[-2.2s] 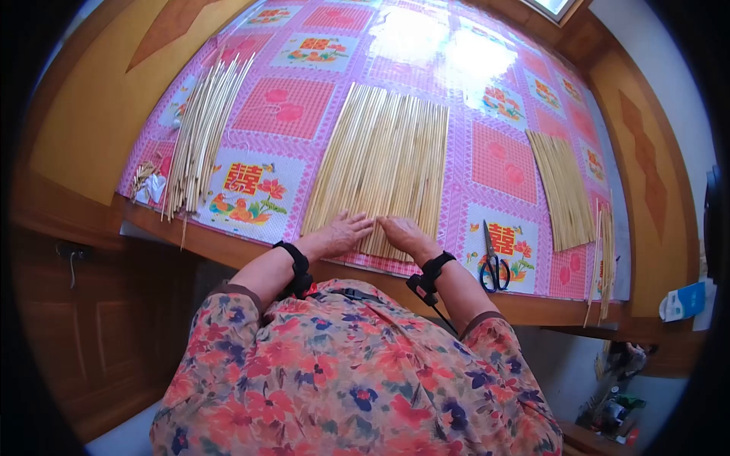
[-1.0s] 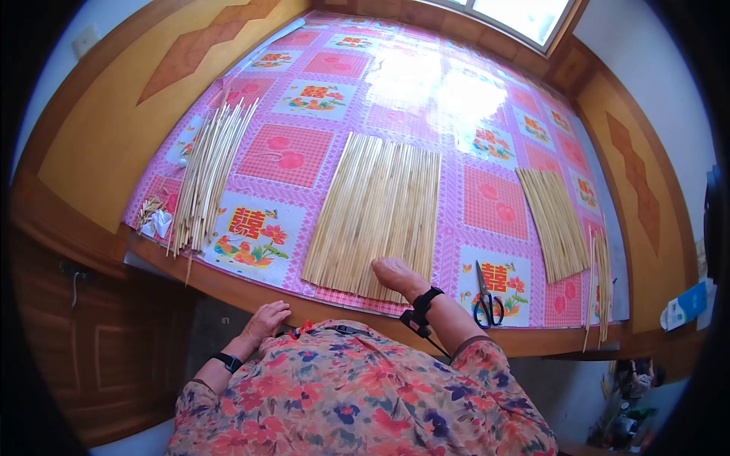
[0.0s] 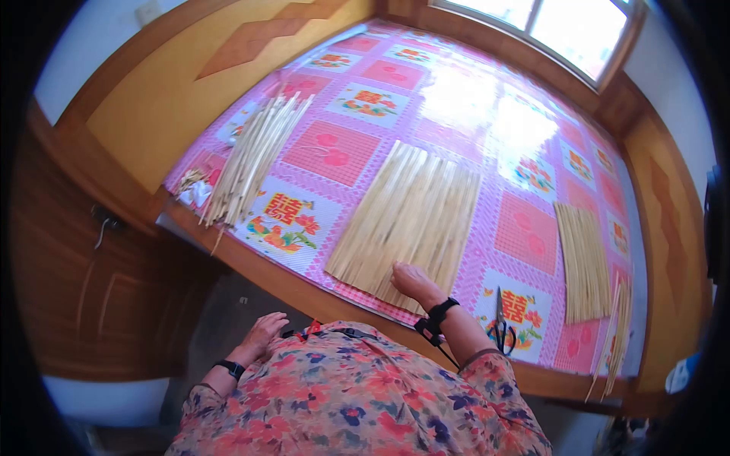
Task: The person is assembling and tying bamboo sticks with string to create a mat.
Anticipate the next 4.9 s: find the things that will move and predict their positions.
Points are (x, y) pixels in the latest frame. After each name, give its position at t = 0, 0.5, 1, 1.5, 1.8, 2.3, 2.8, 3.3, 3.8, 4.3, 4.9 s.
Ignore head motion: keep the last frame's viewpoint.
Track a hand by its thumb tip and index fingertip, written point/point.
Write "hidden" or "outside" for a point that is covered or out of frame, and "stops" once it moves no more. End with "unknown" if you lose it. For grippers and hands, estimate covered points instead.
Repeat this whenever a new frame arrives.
white string: hidden hidden hidden (288, 139) (288, 139) (288, 139) (281, 138) (289, 146) (302, 146) (303, 179) (348, 244)
left hand: (281, 333)/(288, 320) (259, 284)/(264, 275) (234, 199)/(236, 191) (255, 184)/(251, 168) (254, 186)/(253, 169) (248, 186)/(251, 173) (276, 165)/(277, 163) (300, 181)/(301, 181) (303, 165)/(302, 164) (317, 211)/(316, 212) (316, 226)/(315, 225)
right hand: (397, 275)/(400, 272) (393, 275)/(402, 267) (396, 274)/(404, 265) (396, 273)/(407, 266) (399, 271)/(408, 269) (401, 270)/(410, 271) (398, 266)/(408, 267) (399, 267)/(408, 269) (397, 265)/(406, 267) (351, 221)/(359, 193) (375, 266)/(376, 266)

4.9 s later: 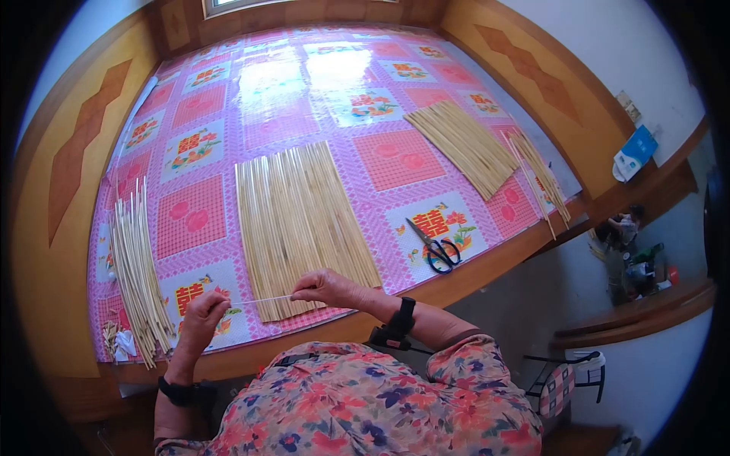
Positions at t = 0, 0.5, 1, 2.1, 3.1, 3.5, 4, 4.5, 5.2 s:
white string: (260, 300) (283, 271) (262, 320) (194, 302) (194, 290) stops
left hand: (225, 304)/(224, 304) (210, 279)/(210, 282) (255, 304)/(249, 302) (183, 276)/(180, 267) (274, 226)/(263, 208) (273, 229)/(262, 209) (272, 231)/(262, 209) (273, 231)/(262, 209) (244, 275)/(242, 278)
right hand: (296, 296)/(296, 294) (363, 248)/(363, 246) (275, 317)/(269, 313) (376, 267)/(381, 261) (317, 215)/(319, 191) unknown

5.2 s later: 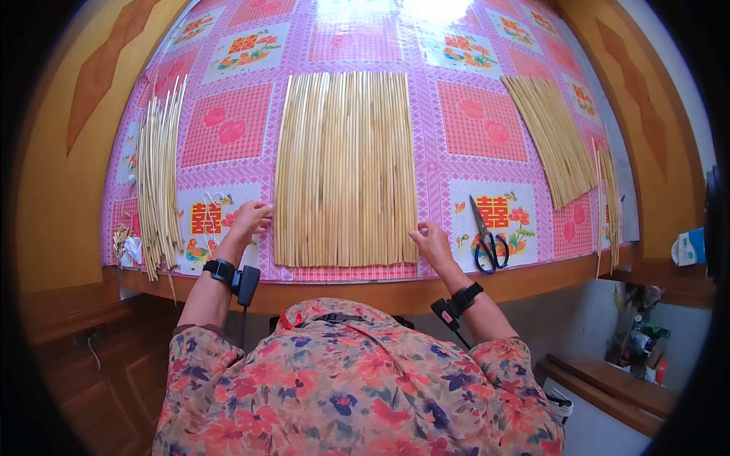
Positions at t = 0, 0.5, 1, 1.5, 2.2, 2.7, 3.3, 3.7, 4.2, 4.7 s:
large bamboo stick mat: (346, 165) (355, 164) (347, 155) (403, 116) (531, 166) (548, 158) (555, 158) (543, 140) stops
left hand: (270, 202)/(268, 204) (288, 196)/(297, 197) (269, 181)/(280, 180) (321, 143)/(336, 141) (522, 211)/(520, 205) (550, 201)/(548, 197) (564, 200)/(561, 198) (552, 173)/(550, 173) (540, 175)/(537, 174) (544, 175)/(541, 175)
right hand: (408, 229)/(417, 223) (423, 212)/(414, 209) (428, 195)/(417, 196) (511, 161)/(500, 160) (591, 207)/(587, 206) (604, 185)/(599, 185) (597, 193)/(593, 190) (589, 168)/(584, 166) stops

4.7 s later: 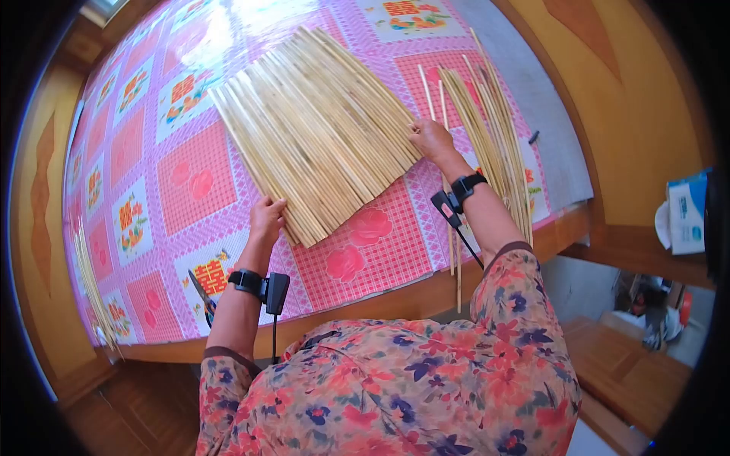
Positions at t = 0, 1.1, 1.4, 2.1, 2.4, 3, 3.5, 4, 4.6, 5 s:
left hand: (282, 196)/(283, 195) (277, 197)/(278, 196) (280, 197)/(280, 200) (282, 198)/(282, 205) (278, 199)/(282, 208) (250, 171)/(249, 167) (246, 177)/(245, 163) (245, 184)/(244, 166) (248, 165)/(248, 148) (250, 164)/(252, 148)
right hand: (412, 133)/(412, 127) (410, 136)/(414, 136) (412, 136)/(417, 135) (417, 141)/(423, 139) (418, 138)/(423, 137) (367, 123)/(363, 112) (265, 185)/(266, 173) (256, 181)/(255, 172) (261, 183)/(255, 172) (276, 130)/(282, 105)

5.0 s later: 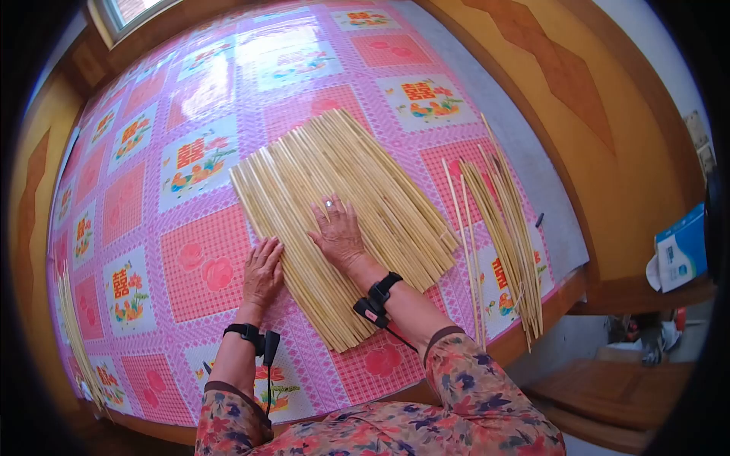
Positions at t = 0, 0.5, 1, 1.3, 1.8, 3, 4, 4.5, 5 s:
large bamboo stick mat: (336, 222) (336, 222) (336, 222) (336, 222) (336, 222) (336, 222) (337, 219) (307, 240) (107, 408)
right hand: (310, 229)/(317, 202) (352, 210)/(362, 184) (361, 204)/(369, 179) (360, 209)/(367, 180) unknown

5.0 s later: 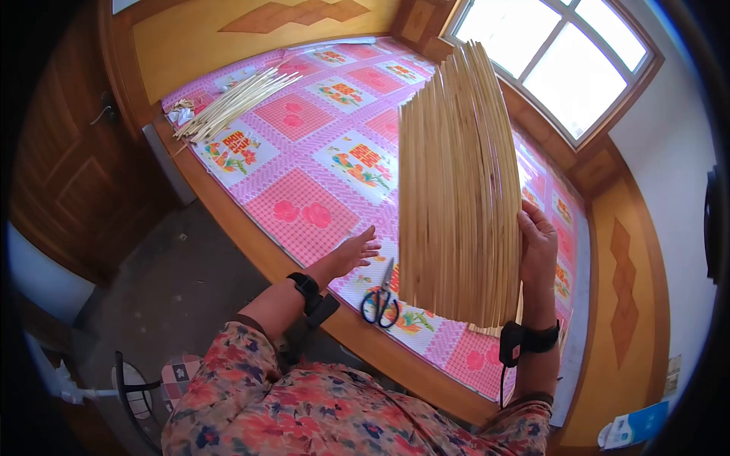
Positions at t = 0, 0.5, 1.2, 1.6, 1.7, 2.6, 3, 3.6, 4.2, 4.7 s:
large bamboo stick mat: (459, 194) (342, 205) (337, 214) (329, 214) (331, 214) (344, 201) stops
left hand: (372, 225)/(376, 236) (283, 200)/(290, 199) (279, 195)/(284, 198) (274, 200)/(277, 202) (277, 200)/(280, 202) (290, 188)/(290, 192) (305, 181)/(313, 169) (302, 194)/(315, 179) (303, 194)/(315, 179) (307, 187)/(316, 174)
right hand: (521, 211)/(515, 199) (413, 212)/(410, 208) (397, 223)/(397, 220) (387, 213)/(387, 210) (389, 212)/(389, 211) (399, 211)/(403, 207) (358, 206)/(375, 195) (359, 207)/(378, 201) (369, 191)/(390, 187) (369, 192)/(390, 187)

